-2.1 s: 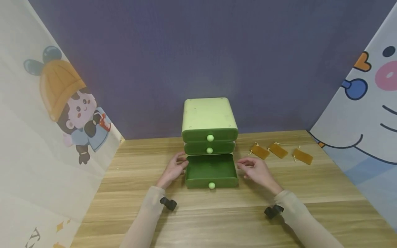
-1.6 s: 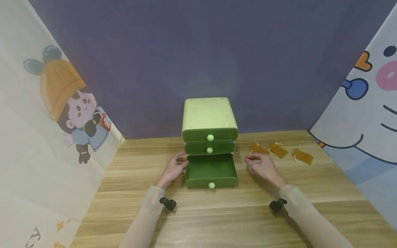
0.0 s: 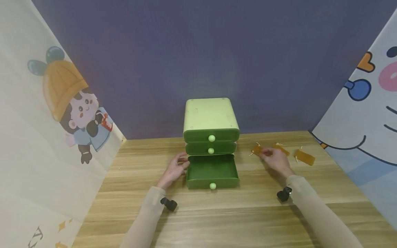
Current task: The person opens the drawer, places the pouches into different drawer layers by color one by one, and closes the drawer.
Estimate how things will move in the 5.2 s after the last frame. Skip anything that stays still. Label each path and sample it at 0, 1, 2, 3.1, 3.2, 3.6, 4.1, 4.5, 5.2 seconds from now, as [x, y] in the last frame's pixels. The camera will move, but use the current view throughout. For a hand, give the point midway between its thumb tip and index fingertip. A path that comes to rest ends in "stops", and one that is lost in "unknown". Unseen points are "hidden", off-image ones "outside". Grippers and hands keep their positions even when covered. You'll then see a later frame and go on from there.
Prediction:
small orange drawstring pouch: [259, 151] [261, 152] [261, 155] [260, 156] [259, 156] [257, 156] [254, 158] [250, 159] [241, 161]
right hand: [263, 154] [265, 157] [266, 158] [263, 159] [263, 159] [261, 160] [257, 162] [254, 163] [247, 166]

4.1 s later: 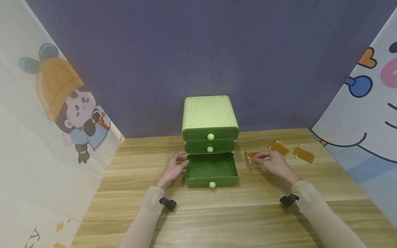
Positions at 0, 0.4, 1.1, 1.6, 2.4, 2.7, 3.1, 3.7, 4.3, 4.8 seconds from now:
small orange drawstring pouch: [253, 156] [250, 158] [240, 160] [231, 161] [222, 165] [220, 165] [219, 165] [220, 170] stops
right hand: [257, 160] [254, 162] [246, 164] [238, 166] [227, 169] [225, 169] [224, 169] [228, 167] [236, 163] [243, 160]

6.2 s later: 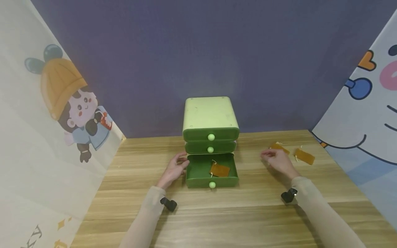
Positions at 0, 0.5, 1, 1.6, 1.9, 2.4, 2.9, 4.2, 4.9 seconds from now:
small orange drawstring pouch: [280, 149] [280, 149] [280, 149] [279, 149] [279, 149] [278, 150] [279, 150] [276, 151] [272, 151]
right hand: [264, 156] [272, 156] [280, 154] [283, 152] [285, 151] [287, 154] [287, 155] [283, 153] [280, 154]

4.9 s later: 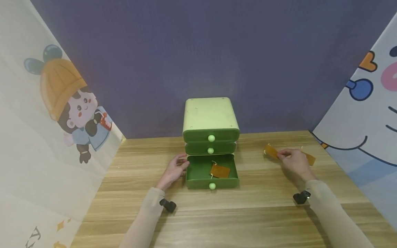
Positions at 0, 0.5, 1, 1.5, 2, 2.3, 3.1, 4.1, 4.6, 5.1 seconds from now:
small orange drawstring pouch: [273, 152] [267, 153] [264, 154] [260, 157] [256, 159] [252, 161] [245, 163] [234, 166] [228, 166] [222, 167]
right hand: [281, 155] [275, 156] [272, 157] [270, 159] [265, 162] [262, 164] [254, 167] [243, 170] [236, 169] [231, 170]

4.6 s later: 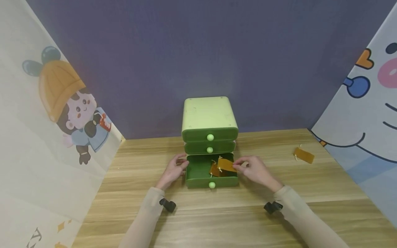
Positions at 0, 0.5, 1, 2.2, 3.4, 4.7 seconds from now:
right hand: [235, 168] [230, 169] [229, 168] [232, 168] [244, 165] [259, 161]

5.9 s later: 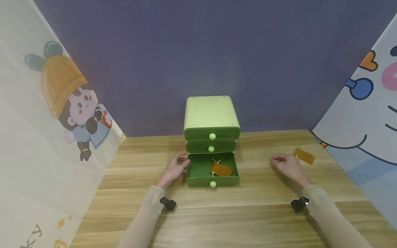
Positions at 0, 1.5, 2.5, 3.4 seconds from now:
right hand: [274, 160] [290, 159] [303, 156] [309, 158]

